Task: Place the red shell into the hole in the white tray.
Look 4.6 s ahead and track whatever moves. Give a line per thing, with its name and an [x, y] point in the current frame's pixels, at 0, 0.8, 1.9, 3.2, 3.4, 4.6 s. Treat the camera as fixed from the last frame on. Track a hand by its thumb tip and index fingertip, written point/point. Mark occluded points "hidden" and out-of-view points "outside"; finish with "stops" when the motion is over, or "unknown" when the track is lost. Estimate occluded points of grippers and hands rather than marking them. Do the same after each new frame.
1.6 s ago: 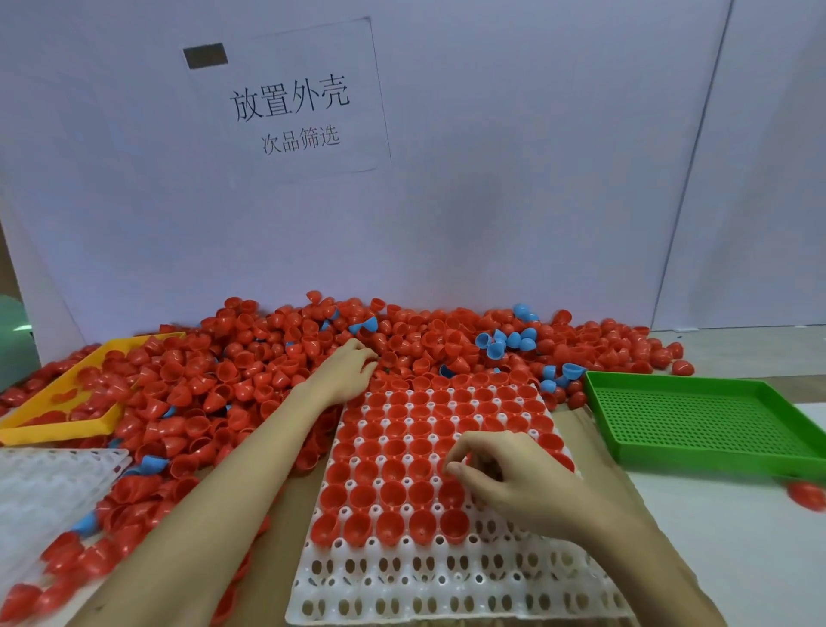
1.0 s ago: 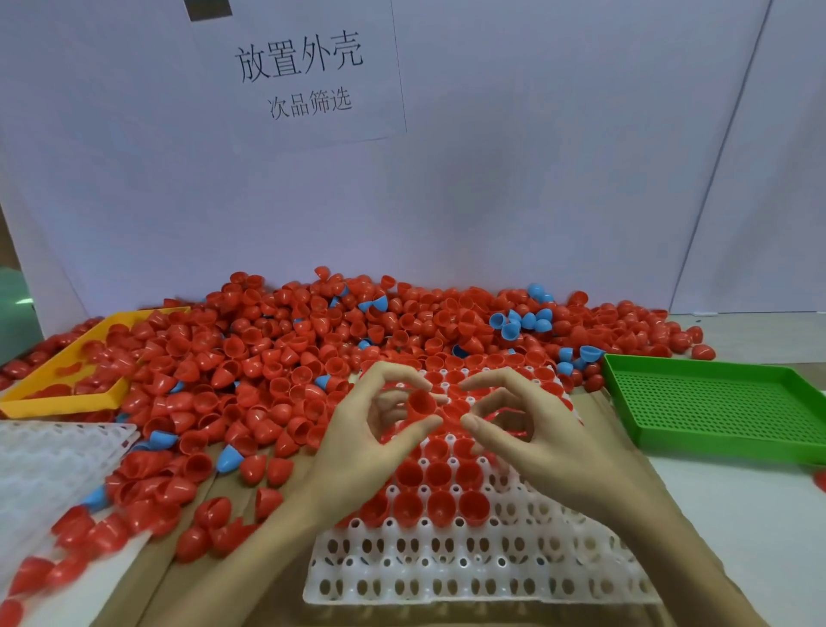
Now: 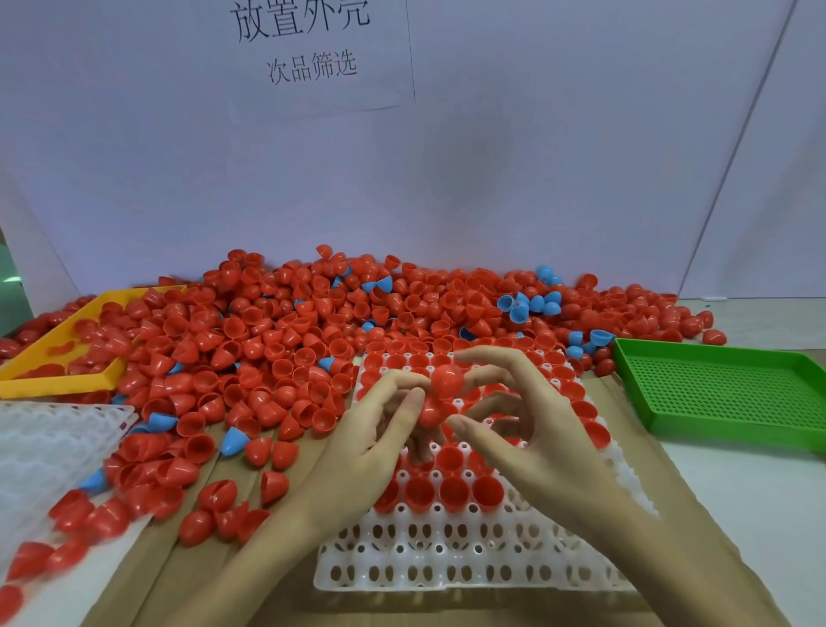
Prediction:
red hinged plastic shell: [440, 394] [448, 400] [520, 483] stops
left hand: [420, 393]/[443, 386] [436, 398]/[439, 371] [431, 417]/[432, 437] [295, 392]/[321, 370] [347, 395]/[349, 384] [450, 435]/[438, 379]
right hand: [452, 423]/[458, 365] [462, 398]/[465, 424] [509, 473]/[508, 470] [502, 423]/[498, 439] [497, 423]/[497, 440] [470, 405]/[452, 417]

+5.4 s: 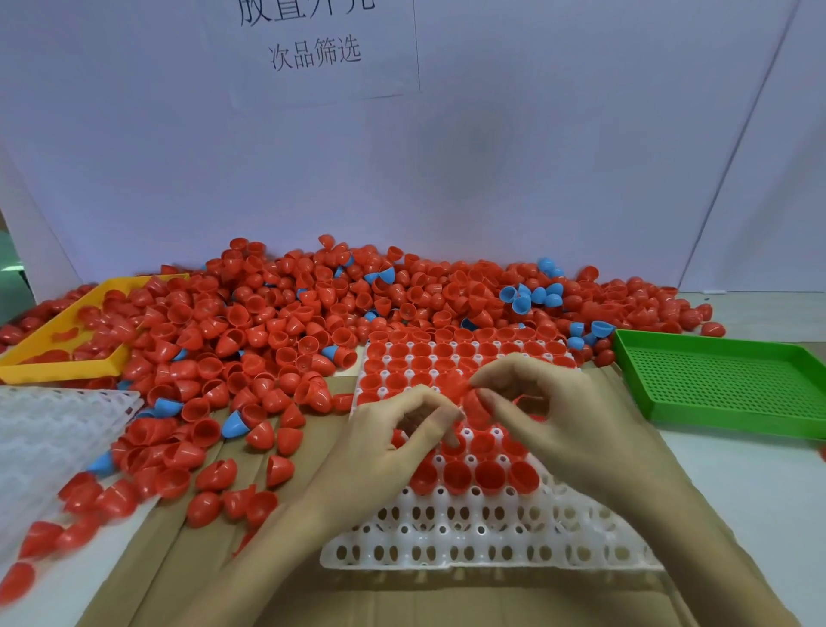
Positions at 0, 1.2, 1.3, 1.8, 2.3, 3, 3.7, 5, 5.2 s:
red hinged plastic shell: [466, 397] [559, 463] stops
red hinged plastic shell: hidden hidden hidden hidden [495, 350] [479, 393] [478, 387] [494, 420] [559, 421]
left hand: [452, 403]/[463, 419] [457, 348]/[458, 360] [453, 322]/[453, 321] [453, 295]/[449, 282] [488, 374]/[491, 339] [475, 414]/[467, 371] [456, 376]/[468, 392] [451, 377]/[450, 377] [522, 474]/[509, 430]
right hand: [485, 401]/[474, 391] [536, 441]/[553, 449] [534, 418]/[551, 436] [524, 410]/[534, 434] [543, 370]/[537, 318] [505, 393]/[489, 369] [488, 410]/[475, 352] [513, 415]/[491, 404] [566, 422]/[562, 422]

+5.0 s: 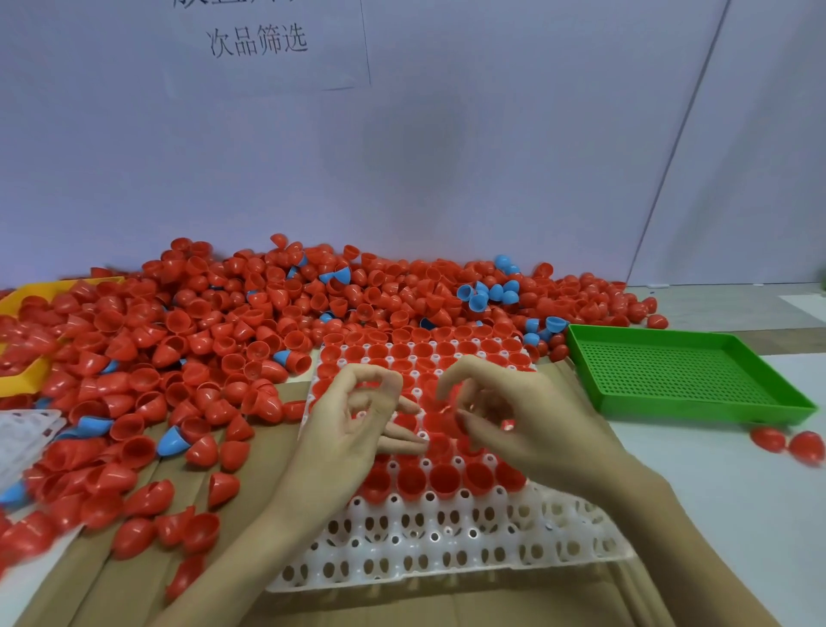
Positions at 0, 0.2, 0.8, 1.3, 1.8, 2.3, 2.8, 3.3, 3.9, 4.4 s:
red hinged plastic shell: [445, 423] [510, 420] [543, 458] stops
red hinged plastic shell: hidden hidden hidden hidden hidden [451, 334] [435, 396] [317, 347] hidden hidden
left hand: [399, 381]/[402, 380] [473, 477]/[461, 432] [491, 550]/[492, 453] [468, 357]/[462, 353] [434, 319]/[428, 305] [441, 357]/[444, 329] [423, 418]/[420, 384] [327, 356]/[310, 337] [370, 296]/[371, 293] [357, 290]/[351, 279]
right hand: [466, 416]/[443, 406] [518, 420]/[515, 420] [526, 444]/[528, 443] [498, 408]/[513, 425] [496, 398]/[504, 419] [502, 372]/[498, 330] [452, 409]/[440, 378] [464, 387]/[448, 350] [469, 385]/[451, 387] [472, 384]/[453, 390]

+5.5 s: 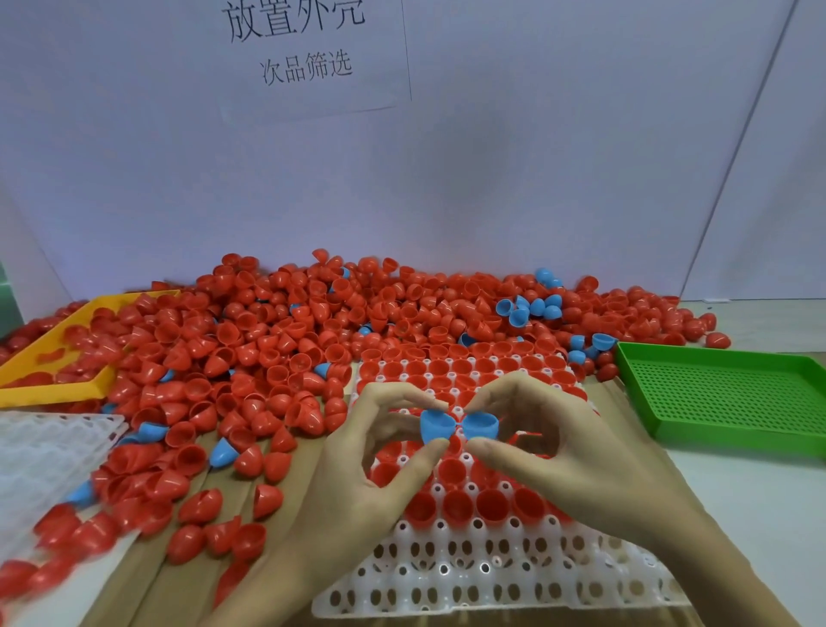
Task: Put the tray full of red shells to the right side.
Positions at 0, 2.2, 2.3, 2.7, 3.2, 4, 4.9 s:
blue hinged plastic shell: [460, 427] [626, 489] stops
red hinged plastic shell: hidden hidden hidden hidden hidden [436, 410] [447, 432]
right hand: [473, 444]/[473, 422] [609, 481]/[610, 475] [602, 469]/[607, 462] [533, 365]/[532, 373] [540, 371]/[537, 376] [476, 433]/[467, 382] [451, 447]/[443, 395]

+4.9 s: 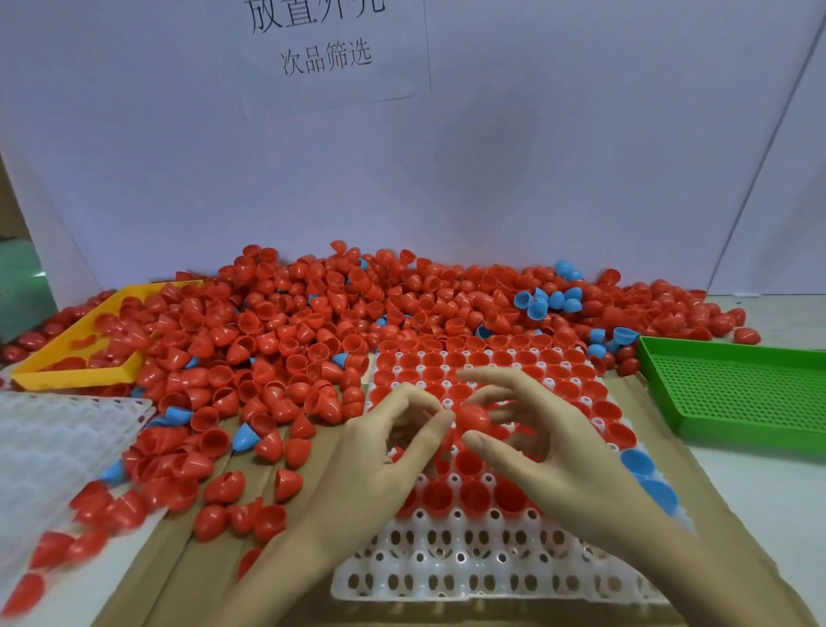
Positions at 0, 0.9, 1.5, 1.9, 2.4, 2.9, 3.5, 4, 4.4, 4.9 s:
red hinged plastic shell: [465, 421] [349, 556] [354, 565] stops
red hinged plastic shell: hidden hidden hidden hidden hidden [407, 392] [435, 431] [439, 427] [439, 473] [432, 520]
left hand: [449, 415]/[452, 422] [342, 559]/[357, 552] [369, 566]/[363, 552] [326, 384]/[323, 384] [320, 392]/[323, 374] [402, 416]/[398, 362] [445, 457]/[426, 373] [447, 458]/[431, 392] [435, 451]/[422, 376] [390, 412]/[394, 423]
right hand: [469, 436]/[462, 385] [477, 424]/[461, 388] [485, 418]/[471, 387] [492, 415]/[475, 386] [493, 414]/[478, 386] [472, 431]/[457, 393] [460, 440]/[458, 404] [466, 440]/[448, 418] [457, 446]/[442, 435] [436, 515]/[424, 498]

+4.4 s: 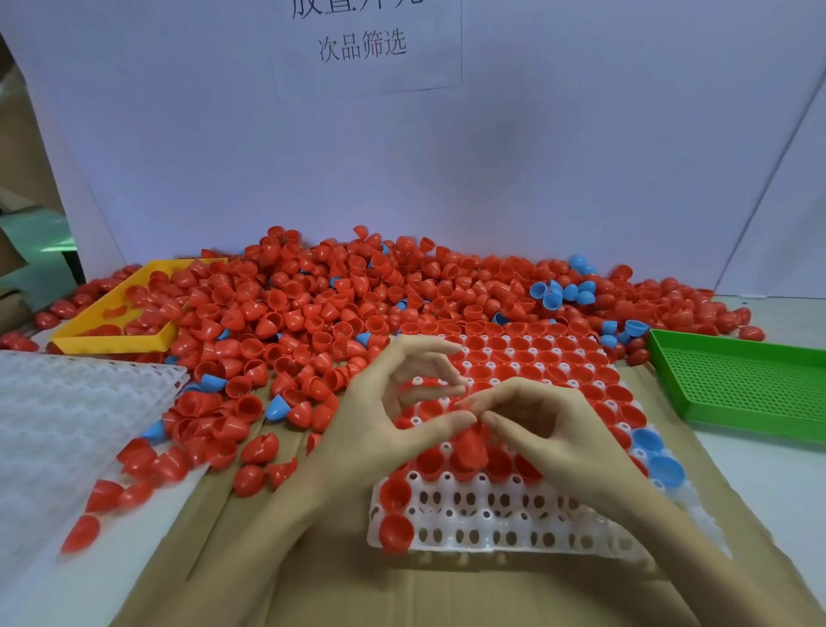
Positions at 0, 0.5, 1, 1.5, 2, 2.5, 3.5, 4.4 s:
red hinged plastic shell: [469, 440] [461, 481] [425, 492] [430, 511] stops
red hinged plastic shell: hidden hidden hidden hidden hidden hidden [471, 391] [488, 384]
left hand: [470, 417]/[458, 349] [422, 384]/[425, 395] [401, 379]/[396, 382] [401, 372]/[392, 364] [378, 356]/[385, 361] [386, 324]/[376, 317] [488, 409]/[484, 368] [487, 399]/[489, 374]
right hand: [485, 417]/[471, 406] [465, 477]/[455, 461] [434, 495]/[430, 479] [426, 515]/[422, 492] [474, 426]/[462, 440] [523, 386]/[512, 396] [493, 408]/[490, 371] [509, 391]/[497, 372]

